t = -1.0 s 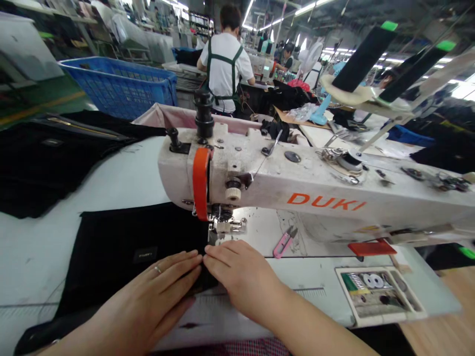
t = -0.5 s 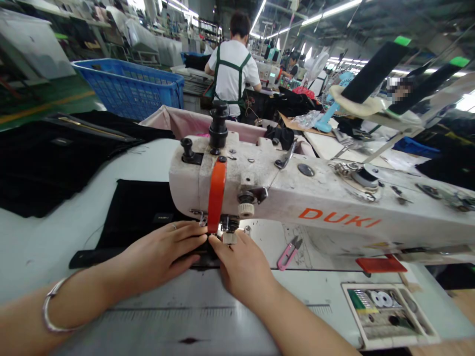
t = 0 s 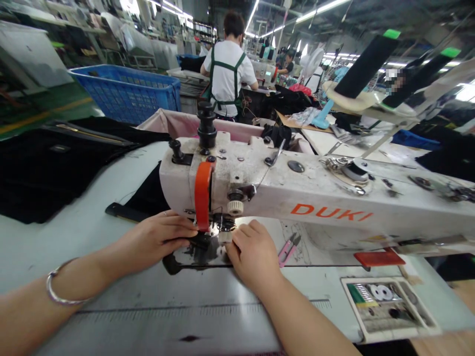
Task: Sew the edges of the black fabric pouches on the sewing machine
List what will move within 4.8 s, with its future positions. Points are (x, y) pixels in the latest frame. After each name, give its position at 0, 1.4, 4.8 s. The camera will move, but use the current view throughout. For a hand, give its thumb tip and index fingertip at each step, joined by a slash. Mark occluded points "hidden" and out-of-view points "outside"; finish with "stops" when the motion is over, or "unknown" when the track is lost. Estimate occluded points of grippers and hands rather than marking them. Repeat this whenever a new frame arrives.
black fabric zipper pouch: (148, 198) (145, 207) (51, 256)
left hand: (190, 239)/(200, 237) (200, 228)/(204, 229) (101, 254)/(118, 234)
right hand: (227, 237)/(231, 249) (218, 244)/(210, 239) (204, 288)/(199, 296)

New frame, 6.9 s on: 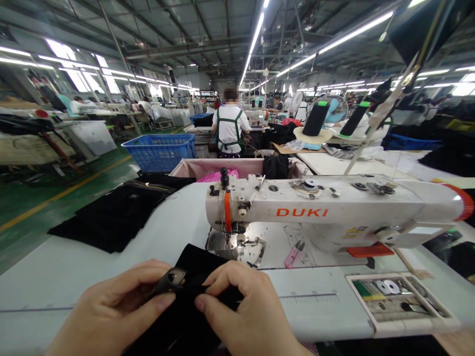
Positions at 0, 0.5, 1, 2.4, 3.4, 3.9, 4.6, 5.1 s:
black fabric zipper pouch: (189, 311) (129, 333) (174, 262) (176, 261) (182, 263) (181, 263) (180, 263) (183, 254)
left hand: (174, 294)/(169, 281) (173, 296)/(176, 297) (225, 231)/(223, 225) (223, 273)/(229, 250) (199, 281)/(204, 266) (203, 298)/(223, 286) (208, 312)/(231, 295) (207, 292)/(233, 280)

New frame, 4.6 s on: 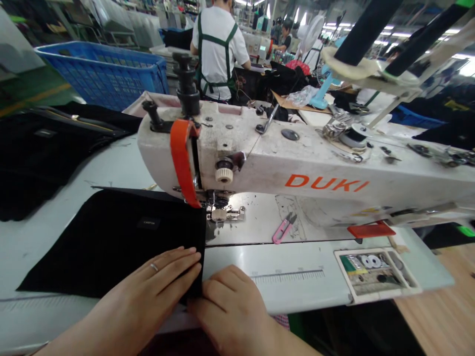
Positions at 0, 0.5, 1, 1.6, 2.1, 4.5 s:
black fabric zipper pouch: (126, 240) (132, 227) (133, 223) (134, 217) (135, 210) (135, 240)
left hand: (171, 292)/(203, 272) (171, 271)/(206, 257) (168, 283)/(199, 276) unknown
right hand: (192, 302)/(190, 308) (193, 295)/(189, 296) (198, 294)/(191, 294) (206, 278)/(192, 278) (209, 267)/(205, 281) (223, 226)/(214, 227)

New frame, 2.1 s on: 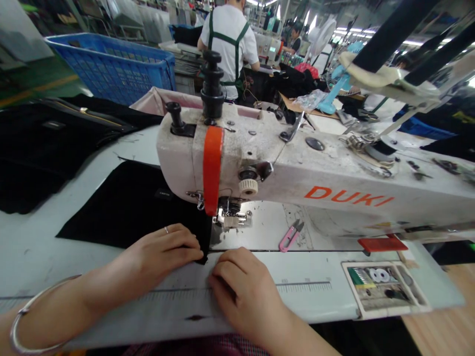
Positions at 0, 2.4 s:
black fabric zipper pouch: (141, 210) (139, 240)
left hand: (184, 255)/(204, 261) (183, 270)/(204, 265)
right hand: (214, 273)/(210, 286) (228, 229)/(219, 230)

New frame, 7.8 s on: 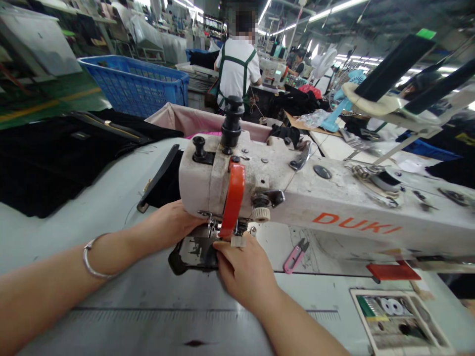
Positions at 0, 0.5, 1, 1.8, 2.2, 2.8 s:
black fabric zipper pouch: hidden (133, 299) (126, 298) (130, 282) (137, 246) (150, 199)
right hand: (224, 250)/(214, 247) (242, 249)/(232, 246) (227, 260)/(209, 255) (219, 307)/(218, 326) (221, 268)/(209, 257) (235, 246)/(224, 241)

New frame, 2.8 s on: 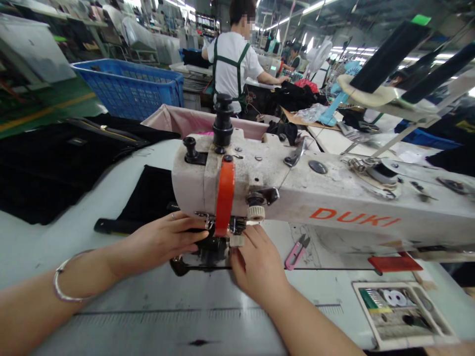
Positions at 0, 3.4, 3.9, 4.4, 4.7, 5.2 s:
black fabric zipper pouch: (63, 160) (63, 160) (41, 165) (140, 264) (146, 277) (122, 348)
left hand: (196, 244)/(209, 237) (11, 262)/(8, 244) (103, 176)/(95, 168) (141, 266)/(156, 233) (170, 248)/(171, 234) (113, 314)/(131, 285)

